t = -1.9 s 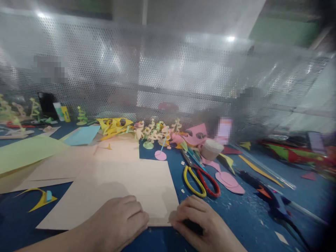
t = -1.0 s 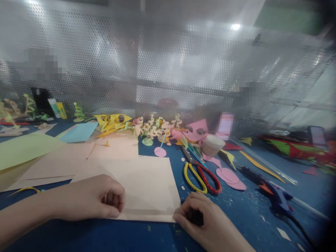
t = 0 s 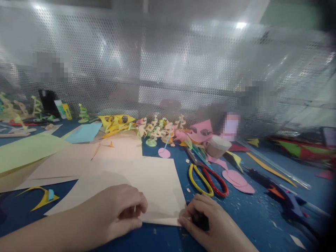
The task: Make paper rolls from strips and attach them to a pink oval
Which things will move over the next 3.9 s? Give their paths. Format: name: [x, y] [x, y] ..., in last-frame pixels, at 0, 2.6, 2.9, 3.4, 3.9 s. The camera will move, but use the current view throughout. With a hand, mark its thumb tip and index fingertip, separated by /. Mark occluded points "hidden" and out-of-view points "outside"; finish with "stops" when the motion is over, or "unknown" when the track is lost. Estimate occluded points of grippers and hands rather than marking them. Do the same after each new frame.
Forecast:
pale peach paper sheet: [123, 181] [137, 189] [146, 196] [148, 205] [148, 203]
left hand: [139, 221]/[142, 219] [159, 232]/[168, 248] outside outside outside
right hand: [184, 215]/[189, 224] [209, 227]/[202, 223] [199, 242]/[191, 247] [195, 240]/[193, 250] [194, 241]/[187, 248]

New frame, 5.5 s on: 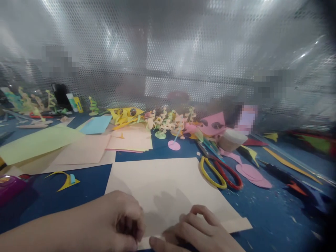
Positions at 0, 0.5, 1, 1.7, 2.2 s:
left hand: [131, 247]/outside [110, 248]/[116, 250] [102, 246]/[110, 249] outside/[110, 247] outside/[112, 246]

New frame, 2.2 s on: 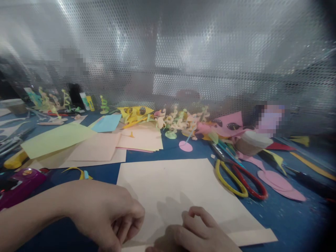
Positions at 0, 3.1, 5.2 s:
pale peach paper sheet: [173, 196] hidden [182, 138]
left hand: outside/[127, 247] [134, 145]/[150, 161] unknown

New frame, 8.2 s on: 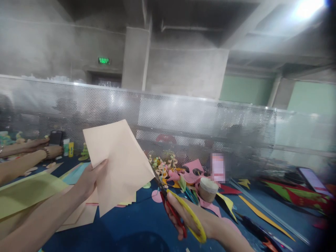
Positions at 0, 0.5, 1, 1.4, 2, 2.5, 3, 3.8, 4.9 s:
pale peach paper sheet: [118, 162] [118, 162] [118, 163] [118, 163] [119, 164] [125, 166] [125, 166] [126, 166] [129, 173]
scissors with red and yellow handles: [171, 200] [171, 198] [171, 197] [171, 196] [171, 196] [173, 194] [173, 193] [172, 192] hidden
left hand: [110, 161]/[111, 157] [111, 161]/[112, 158] [110, 160]/[113, 157] [111, 160]/[113, 157] [111, 161]/[113, 158] [115, 162]/[119, 159] [116, 162]/[120, 159] [116, 162]/[119, 159] [119, 167]/[123, 163]
right hand: [165, 192]/[173, 220] [165, 191]/[172, 219] [164, 190]/[174, 216] [162, 190]/[172, 212] [165, 192]/[170, 215] [168, 190]/[170, 215] [164, 191]/[171, 206] [164, 194]/[168, 206] unknown

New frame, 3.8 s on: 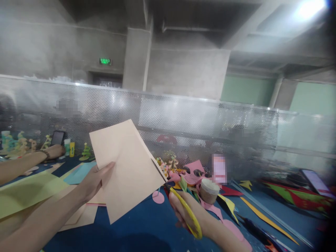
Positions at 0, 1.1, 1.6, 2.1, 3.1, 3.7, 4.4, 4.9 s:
pale peach paper sheet: [127, 167] [130, 173] [131, 173] [129, 173] [134, 180] [137, 180] [136, 181] [140, 181]
left hand: [117, 162]/[120, 159] [120, 167]/[124, 163] [120, 167]/[125, 163] [120, 167]/[124, 163] [123, 171]/[127, 166] [125, 173]/[129, 168] [124, 171]/[129, 168] [127, 175]/[131, 167]

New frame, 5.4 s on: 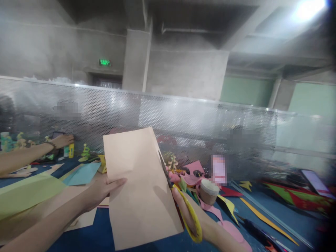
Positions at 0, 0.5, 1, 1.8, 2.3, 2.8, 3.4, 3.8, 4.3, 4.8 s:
pale peach paper sheet: [141, 183] [142, 184] [139, 189] [144, 193] [143, 192] [141, 193] [144, 195] [144, 195] [144, 199] [145, 200]
left hand: [128, 177]/[133, 171] [128, 178]/[134, 173] [125, 176]/[131, 170] [130, 182]/[137, 177] [130, 183]/[137, 176] [128, 176]/[132, 169] [129, 183]/[135, 174] [129, 184]/[137, 173] [129, 185]/[135, 175] [129, 188]/[136, 180]

